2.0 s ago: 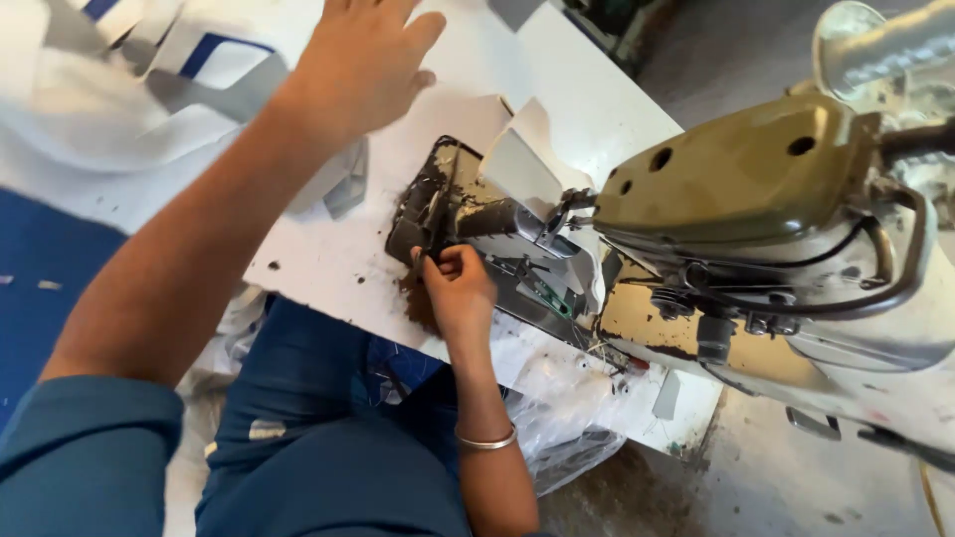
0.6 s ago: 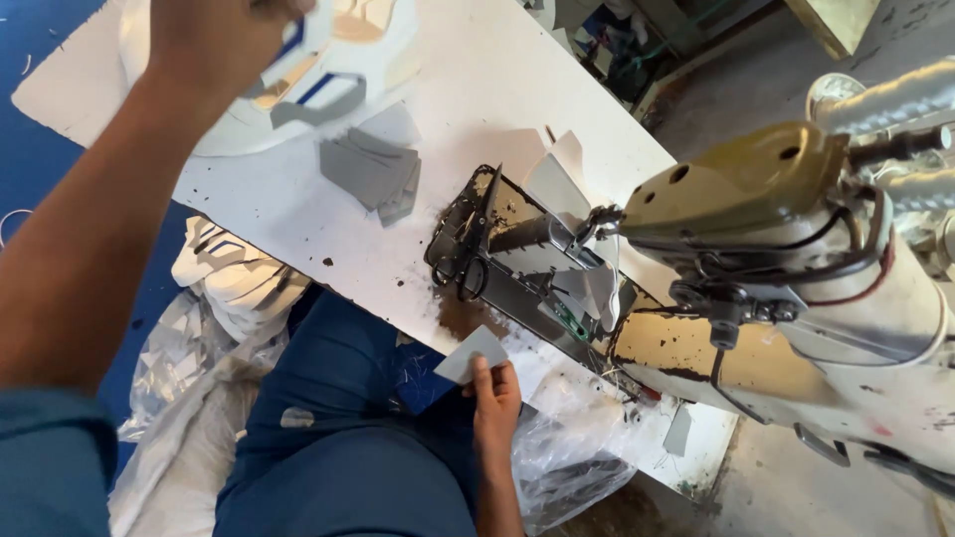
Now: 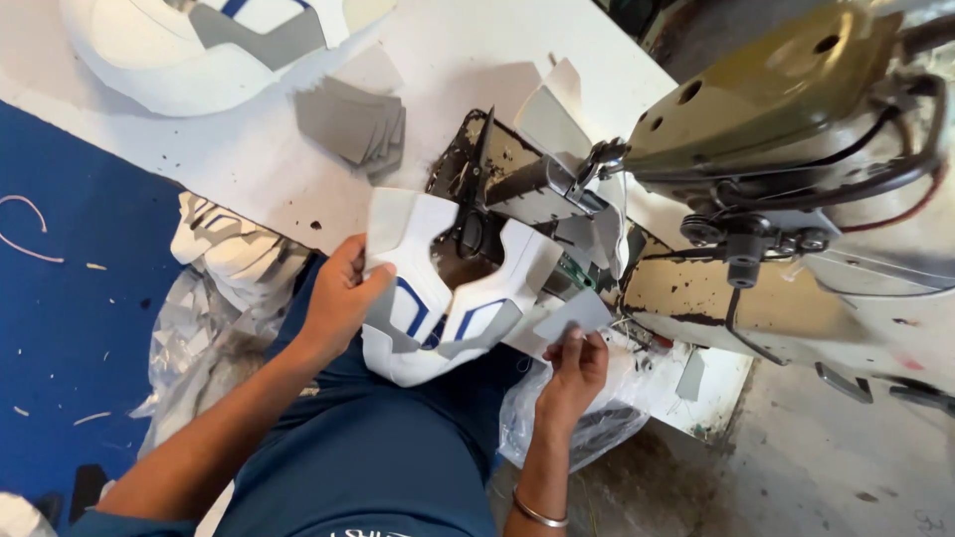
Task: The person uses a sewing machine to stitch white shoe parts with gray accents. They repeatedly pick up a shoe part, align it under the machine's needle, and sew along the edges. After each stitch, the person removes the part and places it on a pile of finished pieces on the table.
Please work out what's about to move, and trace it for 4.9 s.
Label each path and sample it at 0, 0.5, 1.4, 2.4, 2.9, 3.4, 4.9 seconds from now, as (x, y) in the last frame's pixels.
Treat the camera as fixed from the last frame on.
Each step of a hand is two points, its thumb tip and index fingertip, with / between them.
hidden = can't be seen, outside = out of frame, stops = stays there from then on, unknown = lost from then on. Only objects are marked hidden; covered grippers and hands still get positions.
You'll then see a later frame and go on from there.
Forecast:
white shoe upper with gray accents: (564, 134) (564, 134) (564, 134) (564, 134) (564, 134) (564, 134) (533, 70)
white shoe upper with gray accents: (445, 291) (454, 318) (466, 319) (547, 261) (544, 251) (546, 241) (576, 137)
gray accent patch: (575, 318) (453, 266) (450, 278) (560, 202) (561, 183) (566, 156) (557, 129)
left hand: (389, 268)/(390, 240) (412, 290)/(436, 273) (428, 303)/(447, 290) (563, 218)/(587, 195) (556, 210)/(580, 182) (564, 183)/(583, 148) (516, 53)/(496, 23)
right hand: (575, 335)/(578, 326) (466, 292)/(470, 273) (452, 312)/(462, 294) (554, 253)/(563, 230) (556, 236)/(583, 226) (565, 240)/(586, 221) (455, 219)/(486, 213)

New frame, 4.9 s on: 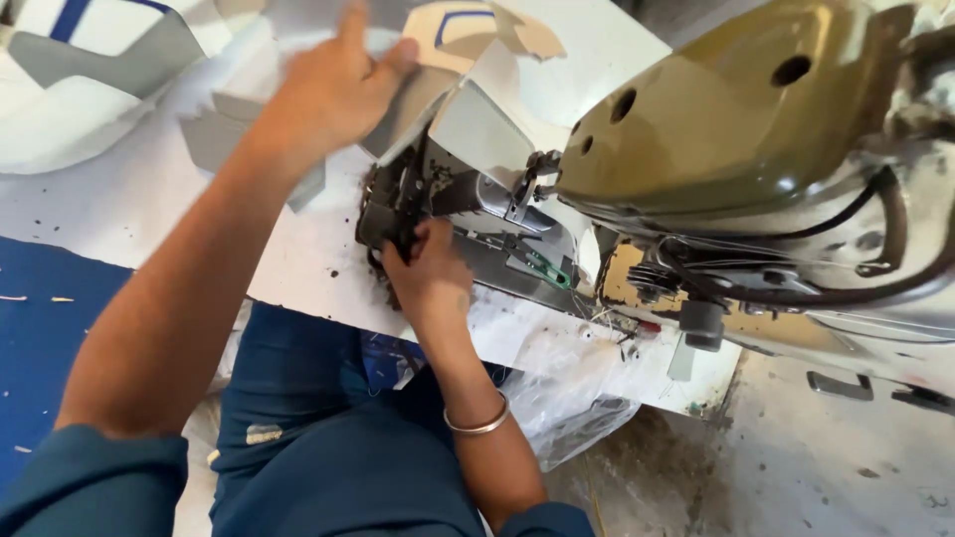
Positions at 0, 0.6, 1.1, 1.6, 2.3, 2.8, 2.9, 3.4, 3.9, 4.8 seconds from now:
black scissors: (409, 201) (413, 210) (398, 214) (375, 219) (384, 210) stops
white shoe upper with gray accents: (455, 52) (343, 11) outside hidden hidden hidden hidden hidden hidden hidden
white shoe upper with gray accents: hidden hidden hidden hidden hidden hidden (95, 25) (370, 331) (404, 379) (422, 375)
gray accent patch: hidden hidden hidden (233, 149) (387, 316) (432, 356) (443, 352) (560, 350) (402, 335) (397, 347)
left hand: (416, 46)/(386, 9) (399, 70)/(393, 38) outside (248, 183)/(243, 148) (236, 145)/(219, 130) unknown
right hand: (388, 245)/(424, 233) (371, 248)/(383, 245) (369, 248)/(394, 252) (387, 299)/(400, 289) (396, 321)/(397, 304) (442, 360)/(441, 354) (451, 359)/(453, 357) (563, 366)/(564, 358) (416, 359)/(420, 339) (406, 381)/(417, 349)

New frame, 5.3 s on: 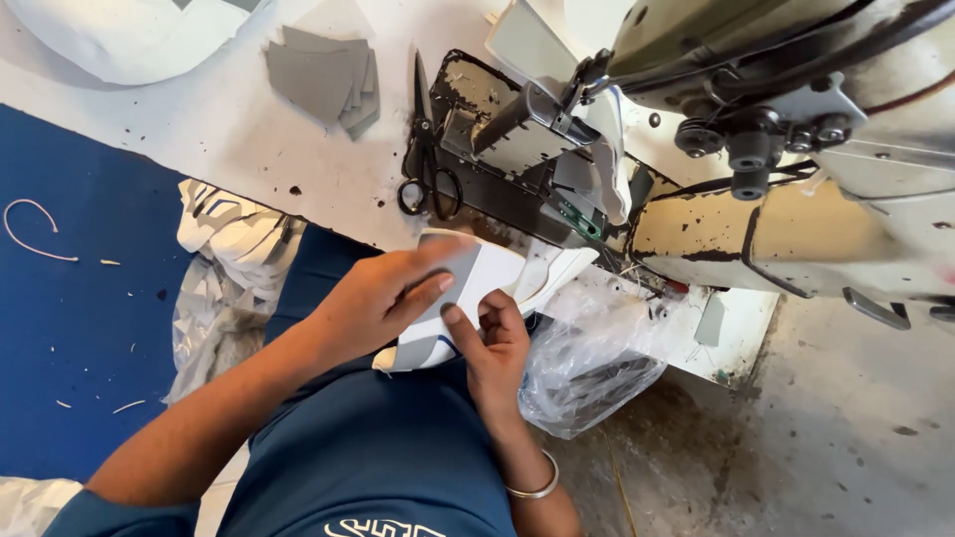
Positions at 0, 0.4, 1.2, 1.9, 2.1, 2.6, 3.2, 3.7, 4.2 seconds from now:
black scissors: (424, 149) (424, 149) (424, 149) (424, 149) (424, 149) (424, 149) (414, 155) (448, 106) (418, 131)
white shoe upper with gray accents: (560, 60) (560, 60) (560, 60) (560, 60) (560, 60) (560, 60) (476, 2) outside hidden
white shoe upper with gray accents: (470, 295) (510, 262) (500, 196) (517, 176) (544, 160) (542, 84) (540, 60) stops
gray accent patch: (530, 48) (530, 48) (530, 48) (530, 48) (530, 48) (483, 39) (433, 30) hidden hidden
gray accent patch: (451, 268) (495, 219) (517, 112) (524, 79) (521, 73) (505, 58) (511, 50) stops
left hand: (446, 283)/(452, 228) (498, 235)/(520, 200) (514, 143)/(531, 112) (525, 106)/(561, 64) (532, 114)/(553, 68) (534, 88)/(541, 38) outside outside unknown
right hand: (451, 314)/(468, 291) (494, 273)/(517, 254) (520, 177)/(550, 162) (540, 162)/(563, 138) (565, 152)/(588, 126) (592, 134)/(616, 110) (407, 201)/(430, 193) (408, 158)/(422, 164) (403, 165)/(420, 181)

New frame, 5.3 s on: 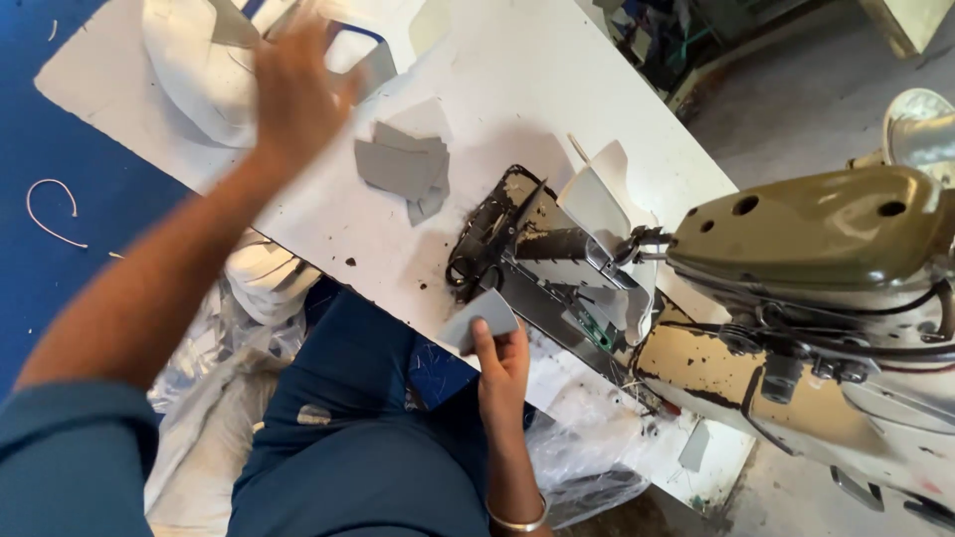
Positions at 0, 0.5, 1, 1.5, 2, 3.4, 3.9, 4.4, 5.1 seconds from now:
white shoe upper with gray accents: hidden hidden (338, 120) (471, 357) (462, 366) (563, 386) (593, 312) (595, 294) (609, 285)
gray accent patch: (480, 321) (472, 350) (517, 365) (568, 375) (479, 312) (557, 351) (615, 258) (616, 236) (634, 217)
right hand: (480, 325)/(484, 310) (474, 352)/(473, 347) (516, 376)/(513, 372) (574, 390)/(576, 384) (484, 331)/(489, 310) (529, 385)/(547, 371) (577, 308)/(589, 298) (586, 291)/(610, 287) (608, 292)/(632, 276)

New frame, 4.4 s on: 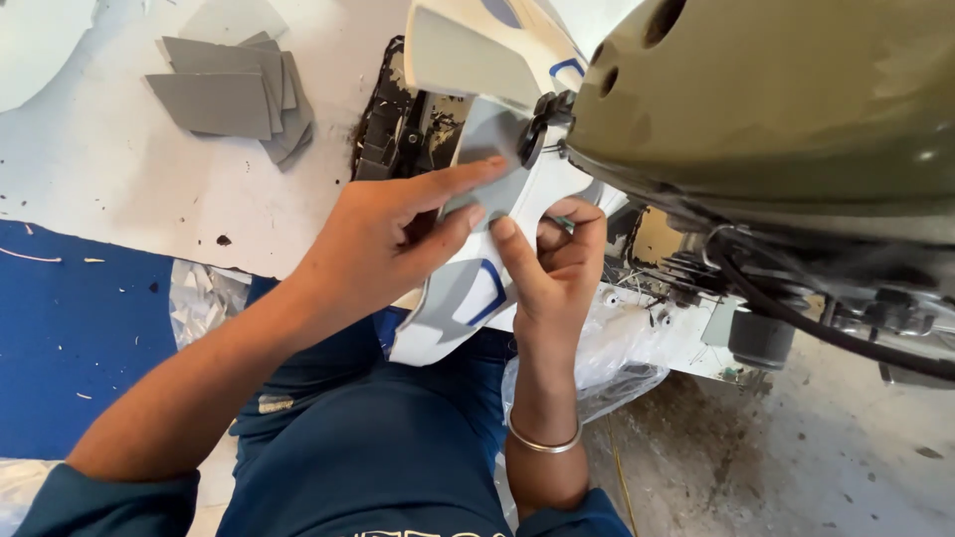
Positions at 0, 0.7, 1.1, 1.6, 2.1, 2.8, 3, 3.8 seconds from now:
black scissors: (413, 142) (413, 142) (415, 147) (416, 152) (418, 157) (426, 181) (440, 175) (396, 146)
white shoe upper with gray accents: (507, 52) (507, 52) (507, 52) outside outside outside outside outside
white shoe upper with gray accents: (477, 257) (506, 230) (554, 182) (538, 102) (546, 65) stops
gray accent patch: (489, 152) (519, 107) (493, 100) (478, 66) (499, 63) stops
left hand: (475, 216)/(502, 162) (507, 161)/(544, 95) (518, 182)/(544, 98) (521, 127)/(519, 37) outside outside outside outside
right hand: (506, 229)/(544, 210) (535, 223)/(572, 186) (603, 184)/(652, 140) (611, 168)/(638, 139) (364, 209)/(410, 195) (363, 251)/(404, 227) (372, 247)/(408, 231) (361, 193)/(396, 199)

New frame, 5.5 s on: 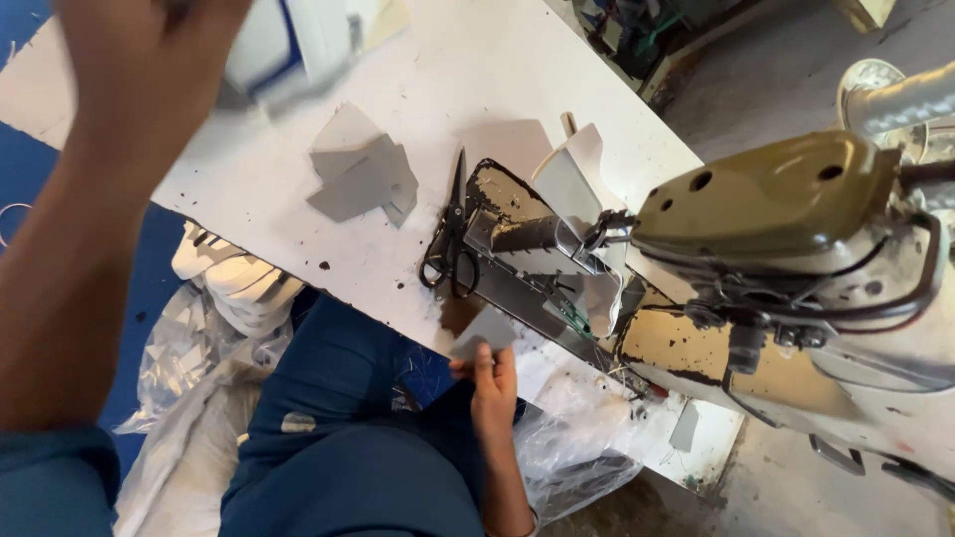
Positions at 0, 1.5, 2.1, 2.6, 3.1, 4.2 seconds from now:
white shoe upper with gray accents: hidden (451, 364) (469, 378) (524, 398) (553, 331) (561, 308)
gray accent patch: (483, 334) (443, 319) (456, 347) (506, 364) (567, 276) (586, 235)
right hand: (485, 348)/(475, 339) (450, 348)/(478, 327) (460, 385)/(472, 366) (501, 410)/(530, 382) (564, 322)/(588, 296) (580, 303)/(603, 284)

